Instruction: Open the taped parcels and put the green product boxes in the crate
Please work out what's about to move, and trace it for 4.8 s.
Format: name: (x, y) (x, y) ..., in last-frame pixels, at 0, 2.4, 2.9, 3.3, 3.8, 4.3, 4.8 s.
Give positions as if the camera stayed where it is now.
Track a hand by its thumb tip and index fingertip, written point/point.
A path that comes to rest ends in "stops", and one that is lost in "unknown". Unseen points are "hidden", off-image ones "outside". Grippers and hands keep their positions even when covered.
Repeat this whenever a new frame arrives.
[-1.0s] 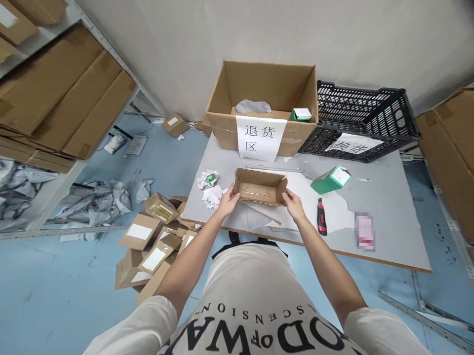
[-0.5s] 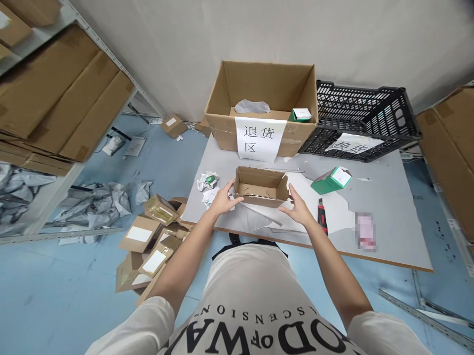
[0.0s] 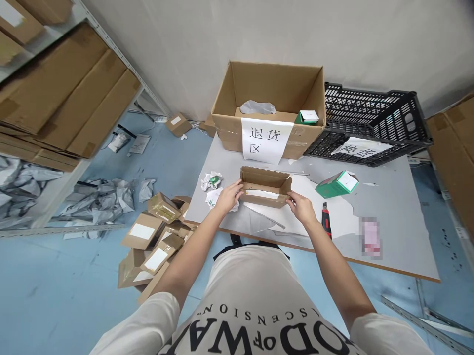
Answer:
small white paper scrap: (205, 182) (205, 182) (196, 180) hidden hidden hidden hidden
left hand: (244, 193)/(246, 186) (219, 200)/(212, 192) (200, 184)/(193, 180) (203, 182)/(198, 180) (227, 216)/(234, 204) (215, 210)/(226, 204) (217, 218)/(226, 204)

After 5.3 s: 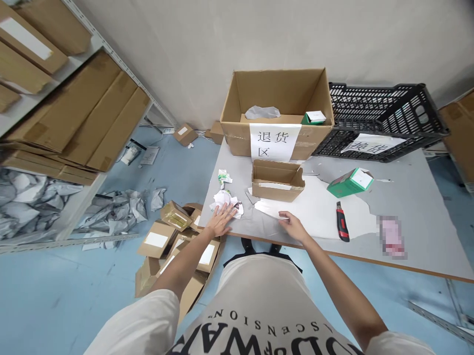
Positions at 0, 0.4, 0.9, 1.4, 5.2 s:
large crumpled white paper: (226, 205) (228, 206) (222, 205) (215, 201) (218, 202)
left hand: (230, 228)/(236, 211) (232, 221)/(232, 204) (243, 222)/(250, 207) (232, 213)/(241, 207) (248, 179)/(254, 183)
right hand: (280, 221)/(278, 214) (310, 191)/(312, 180) (296, 200)/(302, 185) (296, 200)/(301, 185) (307, 189)/(299, 185)

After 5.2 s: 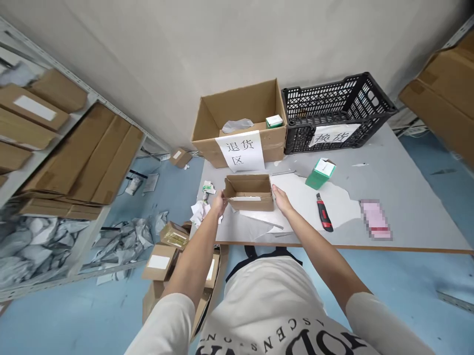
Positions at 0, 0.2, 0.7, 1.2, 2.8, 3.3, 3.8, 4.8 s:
left hand: (221, 188)/(228, 190) (230, 192)/(230, 191) (236, 195)/(231, 196) (234, 196)/(233, 197) (233, 196)/(231, 188) (232, 196)/(232, 189) (218, 223)/(215, 214) (212, 230)/(210, 217)
right hand: (272, 186)/(269, 184) (269, 191)/(269, 186) (267, 194)/(272, 191) (273, 193)/(274, 195) unknown

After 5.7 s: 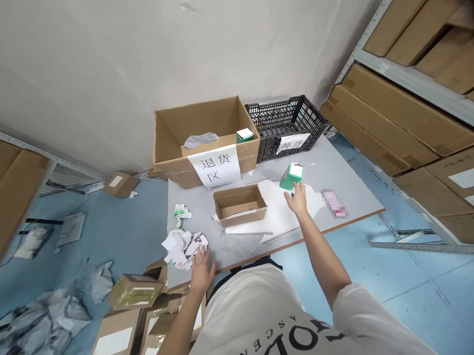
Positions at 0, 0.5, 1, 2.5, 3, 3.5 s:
left hand: (210, 263)/(209, 253) (238, 278)/(229, 269) unknown
right hand: (283, 191)/(291, 181) (245, 193)/(241, 171) (254, 210)/(250, 193) (261, 199)/(261, 195) (266, 200)/(260, 202) (267, 198)/(262, 203)

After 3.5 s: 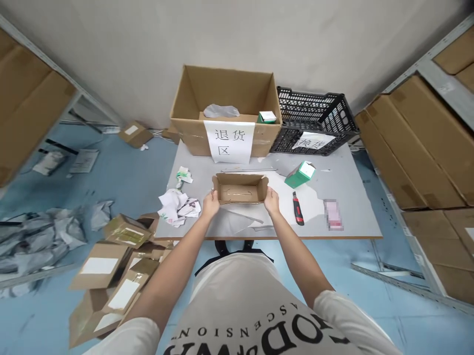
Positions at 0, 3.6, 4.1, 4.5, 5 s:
left hand: (216, 192)/(219, 197) (214, 201)/(214, 190) (249, 228)/(251, 210) (274, 204)/(278, 183) (273, 202)/(269, 178)
right hand: (270, 187)/(262, 191) (305, 175)/(319, 161) (301, 182)/(306, 168) stops

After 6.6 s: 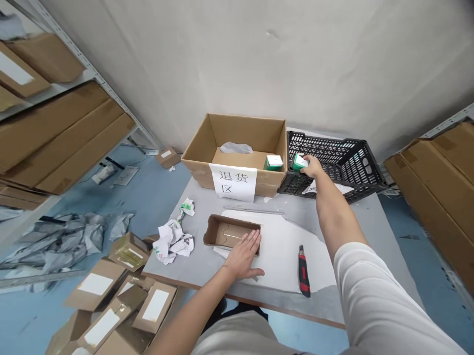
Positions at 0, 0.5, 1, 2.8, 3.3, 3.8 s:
small open cardboard box: (231, 236) (231, 236) (231, 236) (163, 194) (128, 209) hidden
green and white product box: (299, 163) (295, 166) (296, 167) (297, 173) stops
right hand: (301, 172)/(302, 161) (296, 173)/(297, 166) (298, 173)/(298, 167) (260, 304)/(263, 284) (257, 320)/(260, 302) (255, 317)/(259, 298)

